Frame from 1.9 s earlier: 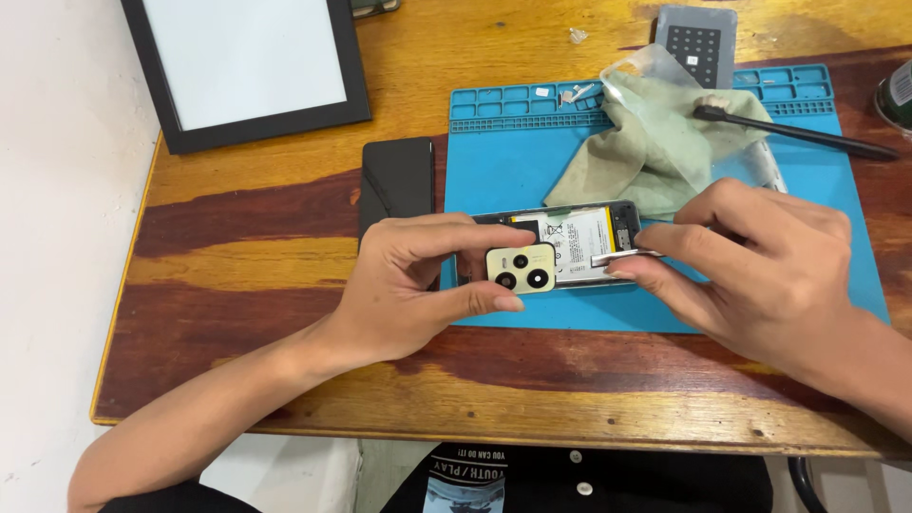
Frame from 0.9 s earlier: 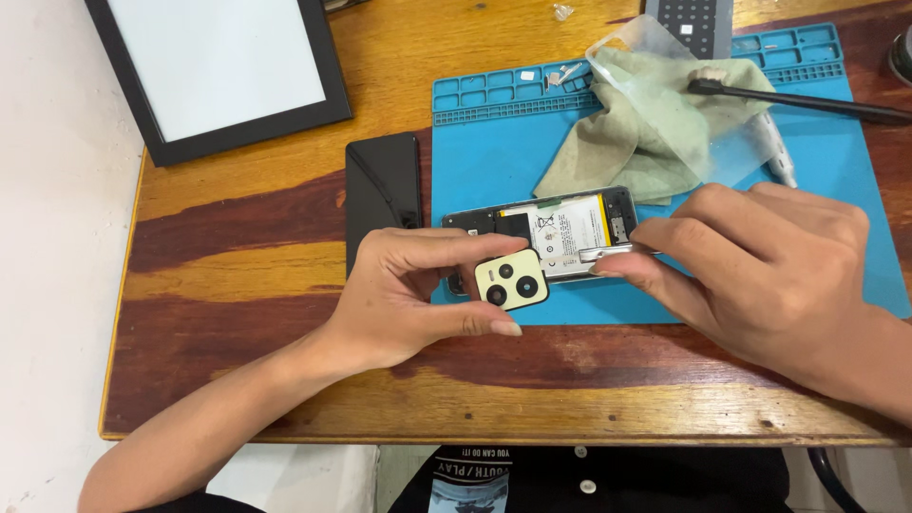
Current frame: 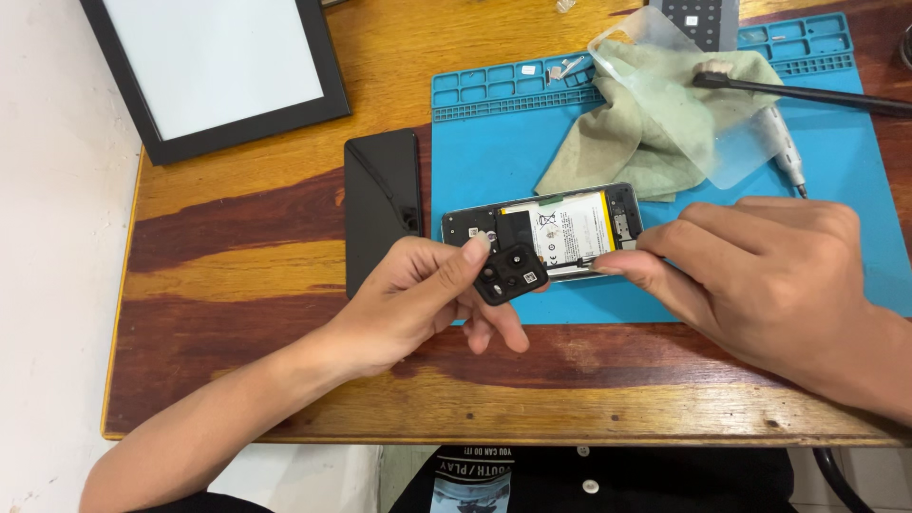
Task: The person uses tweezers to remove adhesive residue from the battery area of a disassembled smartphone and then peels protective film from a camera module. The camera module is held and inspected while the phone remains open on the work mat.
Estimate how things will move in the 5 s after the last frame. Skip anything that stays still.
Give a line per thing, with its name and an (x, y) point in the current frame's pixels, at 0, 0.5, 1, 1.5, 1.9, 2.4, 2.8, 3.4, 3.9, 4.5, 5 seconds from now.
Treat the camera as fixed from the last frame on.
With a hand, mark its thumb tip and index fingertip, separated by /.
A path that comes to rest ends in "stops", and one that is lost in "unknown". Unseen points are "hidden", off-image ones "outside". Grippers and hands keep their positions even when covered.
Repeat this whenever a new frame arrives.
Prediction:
square camera module cover: (512, 274) (519, 286) (455, 215) (481, 231) (493, 243) (494, 245) (499, 251) (502, 261) (510, 241) (523, 262) (533, 277)
metal tweezers: (581, 262) (581, 260) (627, 206) (594, 241) (581, 233) (578, 237) (625, 246) (624, 257) (570, 259) (564, 279) (571, 277)
left hand: (471, 241)/(507, 311) (496, 274)/(555, 276) (439, 237)/(479, 185) (459, 260)/(496, 187) (481, 285)/(492, 215) (477, 284)/(502, 209) (480, 292)/(498, 223) (487, 292)/(515, 223) (495, 259)/(518, 212) (511, 276)/(538, 254) (522, 303)/(541, 256)
right hand: (609, 269)/(663, 257) (614, 266)/(662, 254) (640, 208)/(649, 191) (647, 234)/(602, 217) (639, 239)/(593, 221) (641, 243)/(586, 224) (643, 259)/(574, 243) (652, 279)/(568, 255) (608, 270)/(570, 238) (581, 300)/(550, 235) (586, 288)/(557, 227)

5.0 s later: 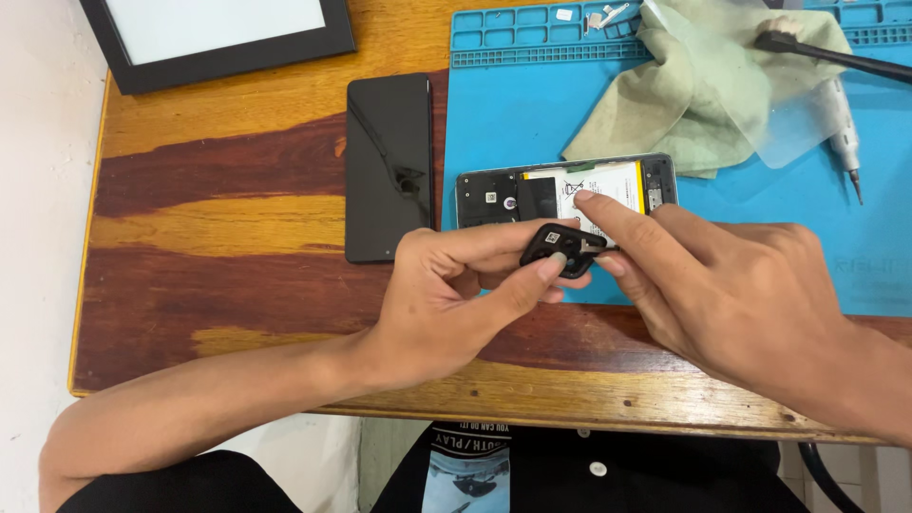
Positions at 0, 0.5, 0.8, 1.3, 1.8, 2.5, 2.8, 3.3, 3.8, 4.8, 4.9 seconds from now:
square camera module cover: (561, 249) (556, 256) (557, 260) (551, 259) (551, 250) (548, 239) stops
left hand: (548, 278)/(572, 225) (556, 281)/(575, 243) (557, 285)/(573, 256) (553, 279)/(566, 263) (550, 271)/(568, 249) (545, 259)/(567, 233) (541, 261)/(571, 225) (540, 264)/(566, 230) (541, 261)/(564, 237) (548, 272)/(566, 232) (546, 269)/(565, 230)
right hand: (612, 262)/(590, 193) (598, 275)/(590, 227) (609, 276)/(591, 234) (604, 272)/(592, 240) (596, 261)/(596, 235) (595, 249)/(600, 235) (609, 243)/(602, 230) (599, 250)/(603, 231) (591, 255)/(598, 233) (601, 250)/(605, 232) (599, 247)/(606, 236)

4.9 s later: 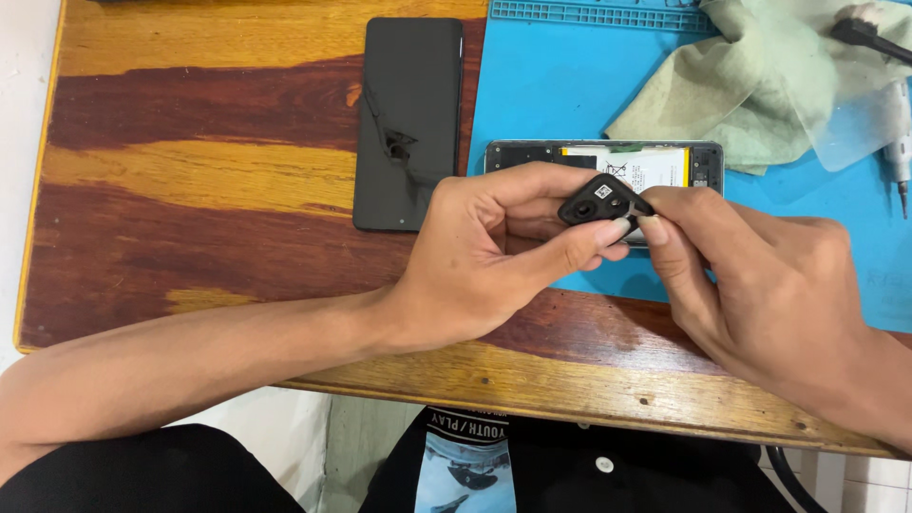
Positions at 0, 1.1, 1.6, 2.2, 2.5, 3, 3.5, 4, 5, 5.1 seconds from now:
metal tweezers: (634, 209) (625, 223) (618, 224) (617, 218) stops
left hand: (601, 240)/(621, 200) (597, 249)/(616, 219) (600, 245)/(624, 213) (596, 245)/(622, 212) (594, 244)/(624, 209) stops
right hand: (645, 222)/(652, 211) (645, 243)/(657, 228) (637, 244)/(655, 244) (635, 243)/(659, 241) (632, 239)/(651, 236) (640, 230)/(648, 229) (634, 234)/(641, 223) stops

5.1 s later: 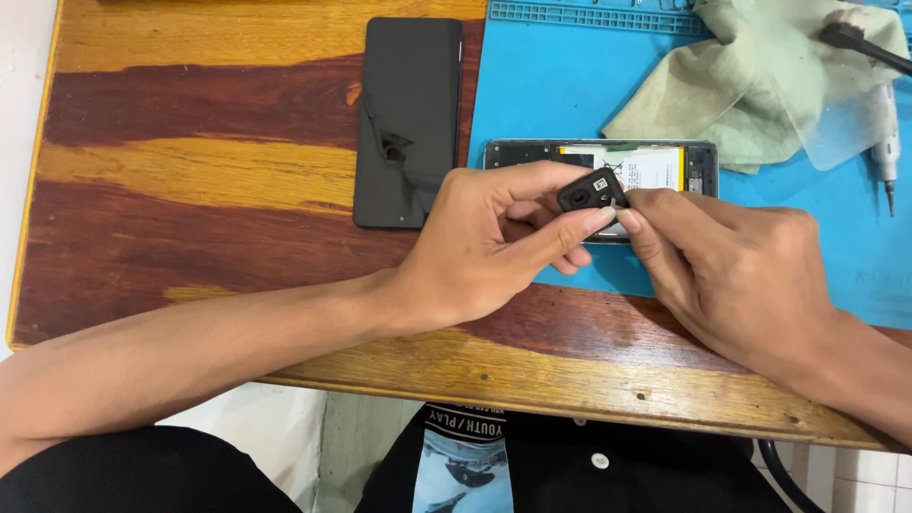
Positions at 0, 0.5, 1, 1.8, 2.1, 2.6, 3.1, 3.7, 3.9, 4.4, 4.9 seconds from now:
square camera module cover: (591, 195) (588, 195) (588, 200) (595, 196) (598, 202) (599, 207) (606, 224) stops
metal tweezers: (616, 207) (615, 204) (612, 209) (679, 190) (694, 220) (691, 230) (674, 254) (715, 238) (704, 237) (675, 267) (689, 236)
left hand: (594, 228)/(619, 193) (593, 222)/(613, 194) (592, 226)/(616, 200) (599, 225)/(616, 194) (600, 232)/(621, 192) (602, 245)/(618, 183) (606, 263)/(611, 192) (604, 265)/(619, 204) (603, 265)/(620, 207) (605, 257)/(623, 211) (601, 254)/(617, 212)
right hand: (625, 221)/(635, 213) (628, 220)/(642, 216) (633, 227)/(655, 223) (679, 213)/(695, 172) (650, 215)/(647, 187) (644, 218)/(641, 186) (643, 225)/(632, 193) (653, 227)/(646, 202) (651, 227)/(645, 201) (653, 241)/(642, 201) (663, 234)/(645, 201)

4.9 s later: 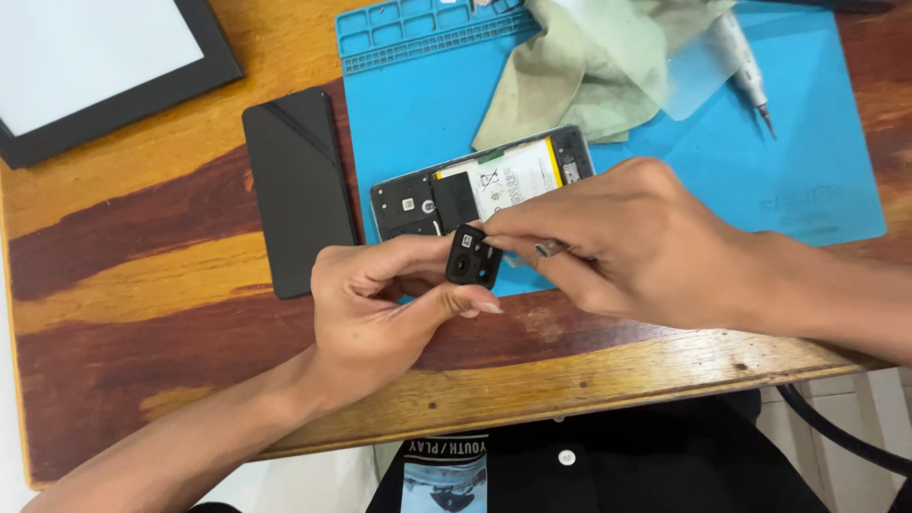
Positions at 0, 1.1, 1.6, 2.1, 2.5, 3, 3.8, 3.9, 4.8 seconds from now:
square camera module cover: (475, 258) (449, 247) (451, 247) (464, 237) (474, 234) (475, 236) (487, 227) (483, 226) (480, 238)
metal tweezers: (547, 248) (530, 264) (581, 200) (555, 196) (543, 206) (555, 195) (564, 180) (565, 180) (571, 213)
left hand: (473, 285)/(479, 242) (457, 271)/(464, 245) (459, 274)/(466, 243) (465, 259)/(467, 238) (443, 246)/(458, 243) (443, 249)/(448, 249) (450, 239)/(456, 243) (447, 238)/(453, 242) (453, 244)/(459, 248)
right hand: (526, 251)/(497, 227) (501, 257)/(478, 220) (517, 234)/(528, 216) (510, 231)/(506, 222) (517, 227)/(515, 216) (522, 228)/(526, 233) (543, 215)/(534, 219) (533, 221)/(536, 223) (520, 232)/(516, 223)

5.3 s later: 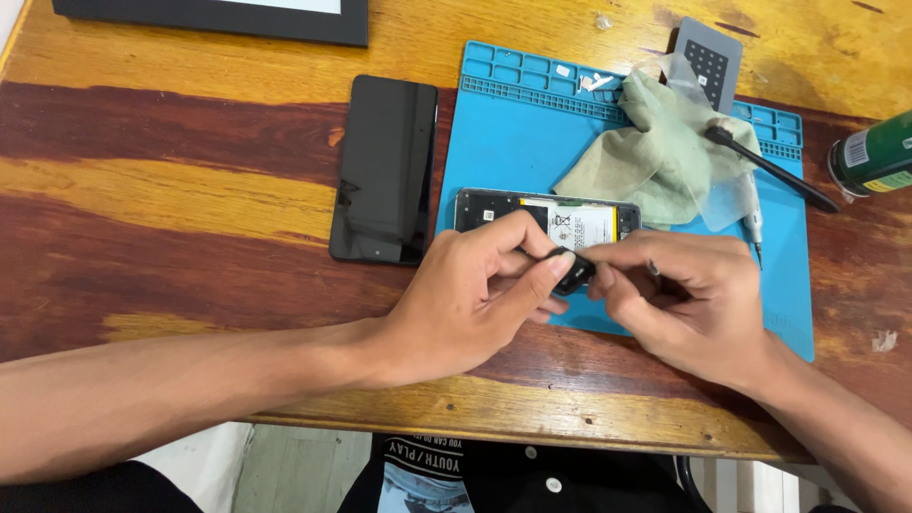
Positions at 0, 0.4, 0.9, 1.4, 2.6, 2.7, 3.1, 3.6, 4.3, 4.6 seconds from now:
square camera module cover: (571, 271) (560, 258) (563, 265) (563, 265) (562, 262) (564, 260) (563, 252) (573, 267) (551, 233) (547, 231)
metal tweezers: (653, 268) (626, 287) (599, 311) (600, 312) (588, 305) (589, 305) (643, 278) (622, 265) (603, 244) (600, 242)
left hand: (565, 266)/(555, 274) (566, 272)/(550, 266) (568, 287)/(541, 282) (561, 271)/(546, 273) (558, 272)/(543, 276) (566, 271)/(553, 271) (554, 260)/(548, 261) (556, 261)/(557, 265) (536, 239)/(527, 227) (535, 250)/(556, 208)
right hand: (604, 274)/(589, 256) (588, 263)/(585, 234) (599, 281)/(592, 245) (603, 280)/(602, 246) (585, 281)/(597, 253) (586, 280)/(600, 254) (612, 257)/(642, 245) (603, 266)/(592, 233) (587, 264)/(584, 237) (607, 260)/(605, 200)

